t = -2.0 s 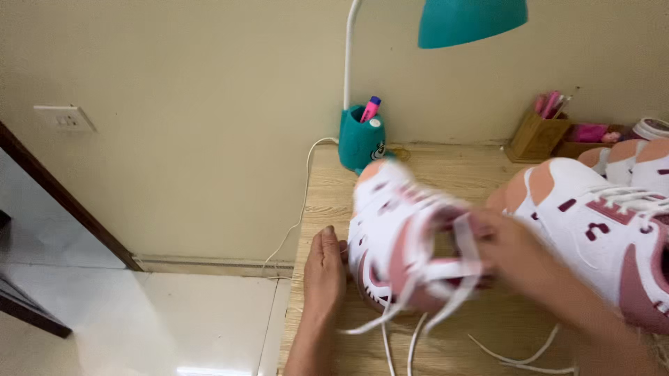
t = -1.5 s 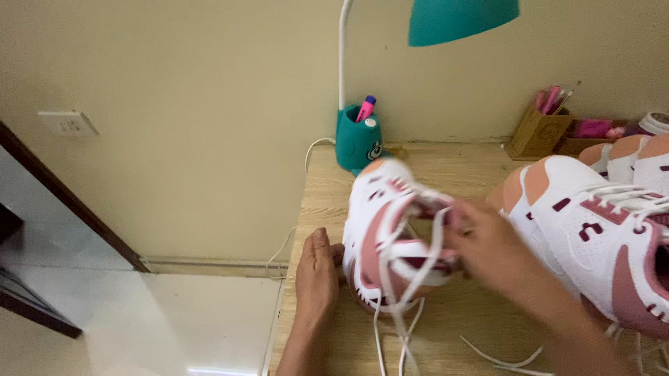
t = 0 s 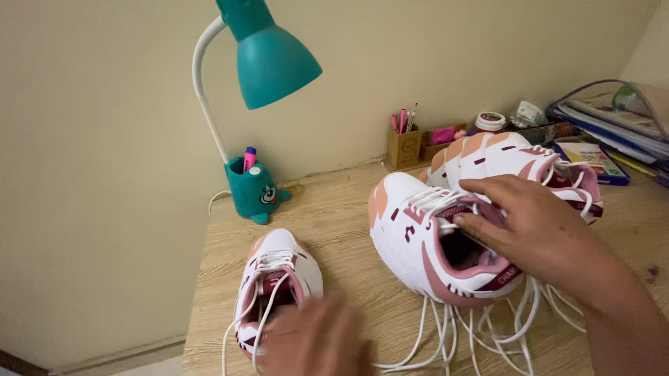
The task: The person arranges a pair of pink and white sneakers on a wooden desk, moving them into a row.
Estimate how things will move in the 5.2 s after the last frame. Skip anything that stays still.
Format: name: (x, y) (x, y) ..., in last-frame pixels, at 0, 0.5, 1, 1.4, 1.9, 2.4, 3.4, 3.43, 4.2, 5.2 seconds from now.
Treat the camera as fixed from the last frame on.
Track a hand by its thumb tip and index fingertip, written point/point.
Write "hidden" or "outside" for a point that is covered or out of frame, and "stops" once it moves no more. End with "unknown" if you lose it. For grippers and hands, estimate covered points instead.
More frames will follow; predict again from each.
pink and white sneaker: (439, 236) (443, 233) (453, 203) (351, 300) (358, 307) (356, 312) stops
left hand: (372, 336)/(352, 333) (350, 332)/(334, 307) (365, 292)/(346, 244) (318, 308)/(313, 269) (327, 302)/(322, 271) (318, 307)/(317, 271) (329, 337)/(314, 275) (329, 337)/(314, 275) (329, 327)/(311, 274) (333, 348)/(312, 272)
right hand: (456, 221)/(460, 187) (497, 217)/(462, 185) (598, 270)/(561, 186) outside/(392, 366) (367, 295)/(378, 242) (366, 297)/(362, 249) (369, 319)/(369, 252) (370, 319)/(369, 252) (380, 318)/(375, 260) (391, 330)/(385, 267)

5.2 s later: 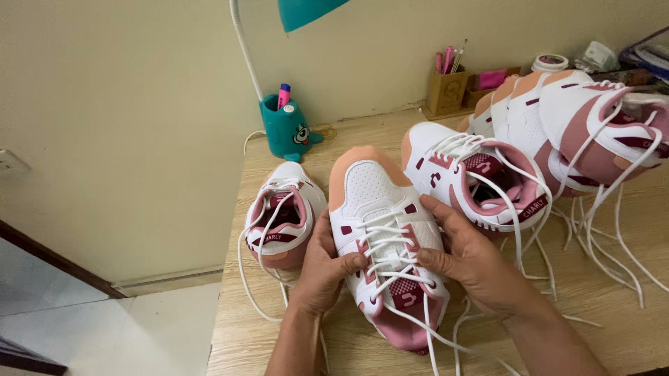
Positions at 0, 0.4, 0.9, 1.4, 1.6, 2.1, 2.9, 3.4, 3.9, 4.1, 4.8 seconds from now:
pink and white sneaker: (385, 245) (385, 244) (386, 241) (271, 178) (271, 207) (280, 210) stops
pink and white sneaker: (476, 178) (476, 178) (476, 178) (476, 178) (476, 178) (476, 178) (472, 180) (407, 213) (406, 246) (395, 241) (391, 240)
left hand: (364, 260)/(345, 199) (366, 259)/(346, 198) (368, 247)/(326, 186) (227, 124)/(241, 134) (242, 150)/(257, 163) (243, 158)/(244, 161) (418, 184)/(424, 189) (367, 201)/(376, 186) (371, 237)/(377, 222) (360, 238)/(372, 216) (355, 238)/(368, 216)
right hand: (421, 251)/(419, 198) (426, 267)/(419, 206) (437, 260)/(425, 207) (284, 137)/(283, 178) (256, 175)/(278, 184) (299, 181)/(306, 162) (506, 157)/(504, 154) (470, 240)/(485, 205) (455, 212)/(460, 168) (408, 214)/(422, 164) (407, 218)/(413, 156)

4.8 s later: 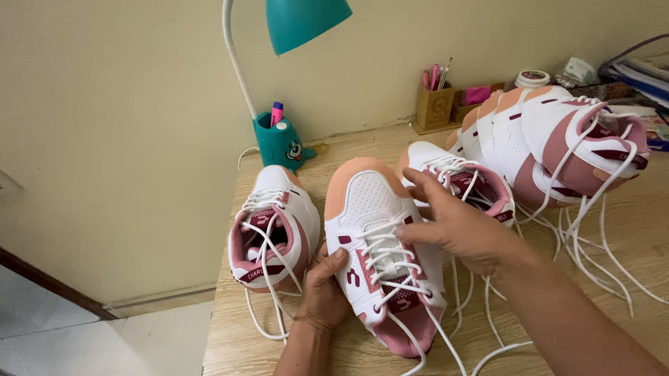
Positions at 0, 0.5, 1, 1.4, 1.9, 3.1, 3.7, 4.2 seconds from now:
left hand: (345, 254)/(358, 231) (345, 254)/(358, 233) (346, 255)/(358, 234) (345, 255)/(355, 234) (345, 255)/(355, 231) (362, 270)/(357, 237) (358, 267)/(355, 234) (358, 266)/(355, 238)
right hand: (395, 232)/(401, 172) (405, 243)/(395, 202) (405, 245)/(400, 202) (389, 239)/(407, 179) (385, 248)/(400, 173) (409, 250)/(414, 202) (406, 256)/(412, 197) (412, 263)/(425, 206)

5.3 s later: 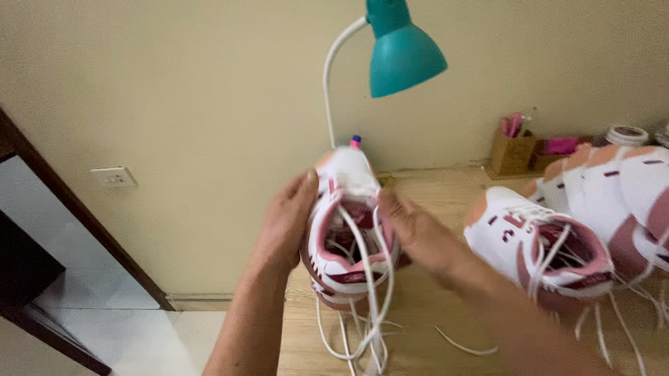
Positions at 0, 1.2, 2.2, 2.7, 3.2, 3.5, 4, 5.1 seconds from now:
pink and white sneaker: (350, 221) (354, 248) stops
pink and white sneaker: (538, 243) (538, 243) (474, 307) stops
left hand: (321, 167)/(324, 171) (507, 294)/(483, 246) (447, 293)/(443, 279) (446, 290)/(447, 268) (445, 293)/(445, 267) (441, 292)/(442, 267) (449, 294)/(439, 262) (446, 293)/(441, 272)
right hand: (379, 185)/(372, 242) (562, 233)/(562, 219) (563, 306)/(552, 271) (473, 268)/(486, 222) (487, 278)/(487, 230) (497, 284)/(485, 244) (497, 282)/(489, 245) (501, 301)/(492, 254)

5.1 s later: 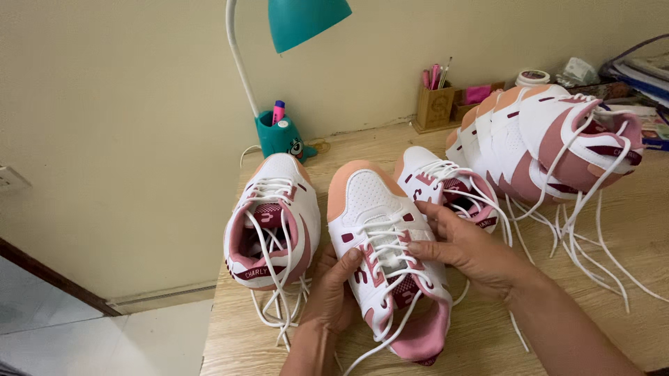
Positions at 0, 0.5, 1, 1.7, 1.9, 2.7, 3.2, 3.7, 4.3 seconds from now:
pink and white sneaker: (387, 258) (392, 256) (387, 247) (383, 246) (384, 245) (384, 244) (400, 239) (263, 190) (269, 223)
left hand: (361, 251)/(360, 230) (372, 273)/(366, 229) (374, 277)/(366, 233) (374, 275)/(368, 236) (374, 270)/(367, 232) (370, 269)/(360, 229) (377, 270)/(336, 227) (202, 165)/(217, 152) (224, 191)/(246, 207)
right hand: (410, 249)/(407, 205) (416, 249)/(410, 203) (416, 247)/(413, 195) (401, 253)/(409, 193) (414, 252)/(408, 196) (419, 262)/(410, 205) (441, 240)/(415, 200) (285, 178)/(295, 160) (283, 213)/(298, 193)

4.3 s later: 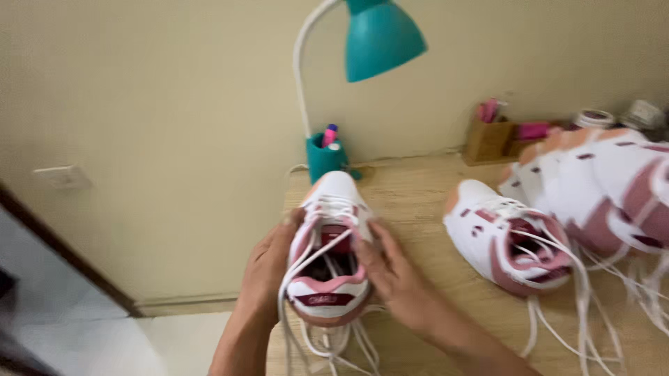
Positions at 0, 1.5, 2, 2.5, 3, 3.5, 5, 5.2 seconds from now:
pink and white sneaker: (330, 249) (341, 232) (335, 232) stops
pink and white sneaker: (507, 236) (518, 233) (580, 178) (457, 248) (441, 274) (452, 282) stops
left hand: (298, 214)/(316, 232) (386, 275)/(354, 251) (381, 319)/(327, 326) (423, 270)/(389, 262) (422, 277)/(428, 255) (430, 289)/(440, 260) (426, 291)/(434, 260) (426, 291)/(433, 264)
right hand: (362, 244)/(367, 221) (565, 220)/(550, 224) (662, 211)/(652, 183) (519, 272)/(509, 244) (534, 299)/(515, 269) (478, 248)/(478, 210) (489, 267)/(474, 239) (489, 266)/(478, 233)

